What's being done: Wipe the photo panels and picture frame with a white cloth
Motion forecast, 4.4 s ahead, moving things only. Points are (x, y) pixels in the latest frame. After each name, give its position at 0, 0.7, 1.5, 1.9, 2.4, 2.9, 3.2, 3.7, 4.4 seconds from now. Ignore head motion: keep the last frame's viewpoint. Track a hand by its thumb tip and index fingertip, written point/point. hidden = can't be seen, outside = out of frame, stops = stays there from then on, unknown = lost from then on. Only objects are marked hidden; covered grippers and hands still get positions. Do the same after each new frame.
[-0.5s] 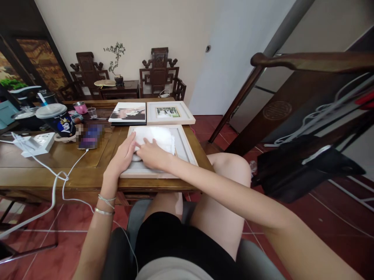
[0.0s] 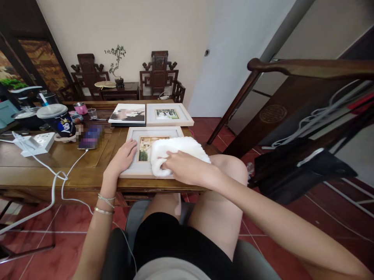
white fluffy cloth: (177, 155) (187, 155) (163, 161) (187, 161) (187, 162) (189, 120) (192, 151) (186, 140) (150, 128)
right hand: (173, 168)/(167, 173) (182, 169)/(176, 175) (162, 180)/(146, 177) (185, 180)/(168, 178) (183, 182)/(168, 180) (199, 142)/(185, 137) (196, 169)/(180, 167) (185, 154)/(172, 149) (146, 138)/(140, 139)

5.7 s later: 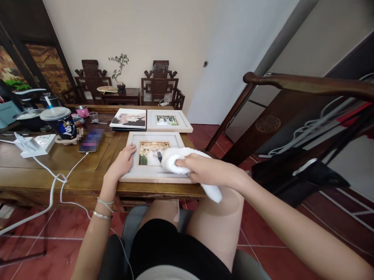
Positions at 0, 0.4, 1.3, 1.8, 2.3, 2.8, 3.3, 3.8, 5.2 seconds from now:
white fluffy cloth: (188, 164) (175, 140) (172, 136) (169, 166) (170, 132) (159, 166) (156, 136) (158, 164) (150, 143)
left hand: (133, 154)/(138, 149) (132, 154)/(139, 149) (133, 153)/(139, 149) (132, 154)/(139, 148) (132, 154)/(139, 149) (131, 155)/(139, 149) (132, 154)/(139, 147) (134, 153)/(139, 148) (134, 146)/(135, 137)
right hand: (193, 168)/(180, 171) (174, 151)/(164, 150) (167, 149)/(158, 144) (171, 183)/(157, 184) (163, 145)/(154, 140) (165, 178)/(148, 182) (153, 149)/(142, 146) (162, 176)/(146, 178) (142, 157)/(131, 156)

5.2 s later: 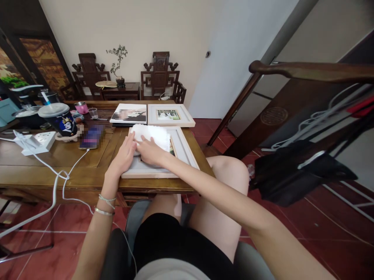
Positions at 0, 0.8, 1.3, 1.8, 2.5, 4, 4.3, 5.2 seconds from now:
white fluffy cloth: (151, 138) (164, 131) (155, 129) (188, 131) (186, 126) (192, 156) (173, 160) (162, 161)
left hand: (135, 142)/(135, 132) (138, 150)/(142, 145) (132, 156)/(146, 151) (131, 153)/(143, 147) (137, 150)/(143, 146) stops
right hand: (144, 153)/(132, 152) (157, 143)/(149, 143) (151, 140)/(144, 140) (187, 143)/(176, 146) (182, 136)/(173, 134) (194, 167)/(180, 170) (165, 174)/(159, 178) (157, 180)/(146, 178)

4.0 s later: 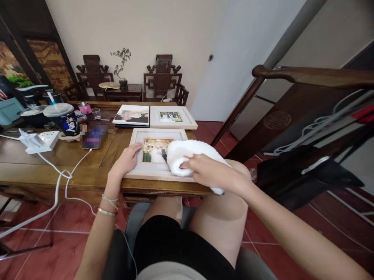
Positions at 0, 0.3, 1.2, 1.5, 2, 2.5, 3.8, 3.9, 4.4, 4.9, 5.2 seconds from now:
white fluffy cloth: (194, 159) (176, 162) (164, 163) (176, 165) (193, 166) (152, 165) (161, 131) (170, 132) (189, 141) (189, 119) (184, 133)
left hand: (137, 151)/(144, 146) (137, 151)/(144, 146) (138, 153)/(146, 147) (137, 151)/(145, 146) (141, 149)/(145, 145) (133, 140)/(140, 137) (141, 153)/(147, 147) (140, 152)/(146, 147) (133, 155)/(144, 146) stops
right hand: (196, 169)/(182, 173) (168, 176)/(161, 179) (159, 182)/(148, 179) (169, 185)/(158, 181) (189, 185)/(174, 180) (140, 184)/(135, 181) (158, 140)/(153, 141) (167, 140)/(161, 142) (190, 148)/(179, 151) (189, 130)/(179, 129) (183, 142)/(174, 142)

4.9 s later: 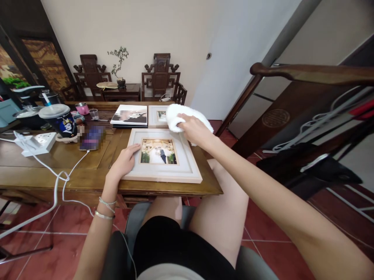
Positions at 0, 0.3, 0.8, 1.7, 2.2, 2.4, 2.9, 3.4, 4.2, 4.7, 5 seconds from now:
white fluffy cloth: (187, 119) (183, 133) (191, 159) (195, 171) (180, 131) (180, 138) (176, 159) (172, 134) (173, 137) (175, 157) (169, 155)
right hand: (188, 130)/(178, 129) (181, 142)/(173, 142) (193, 170)/(178, 172) (197, 185)/(180, 186) (176, 144)/(167, 138) (175, 150)/(168, 149) (176, 175)/(160, 171) (166, 146)/(158, 142) (167, 149)/(158, 143) (171, 166)/(159, 167) (168, 167)/(153, 165)

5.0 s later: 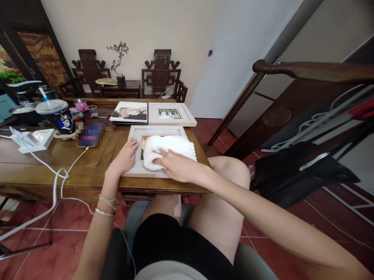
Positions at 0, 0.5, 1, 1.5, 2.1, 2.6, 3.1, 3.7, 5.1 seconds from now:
white fluffy cloth: (169, 152) (170, 139) (164, 153) (163, 141) (163, 152) (154, 137) (153, 133) (152, 128) (163, 163)
left hand: (135, 150)/(140, 143) (135, 150)/(140, 144) (135, 150)/(140, 144) (135, 150)/(141, 144) (136, 150)/(141, 144) (138, 144)/(138, 134) (139, 148)/(141, 141) (132, 153)/(145, 144) (133, 150)/(142, 145)
right hand: (168, 165)/(153, 163) (166, 151)/(153, 148) (167, 167)/(150, 166) (162, 155)/(148, 153) (164, 168)/(148, 166) (152, 151)/(137, 149) unknown

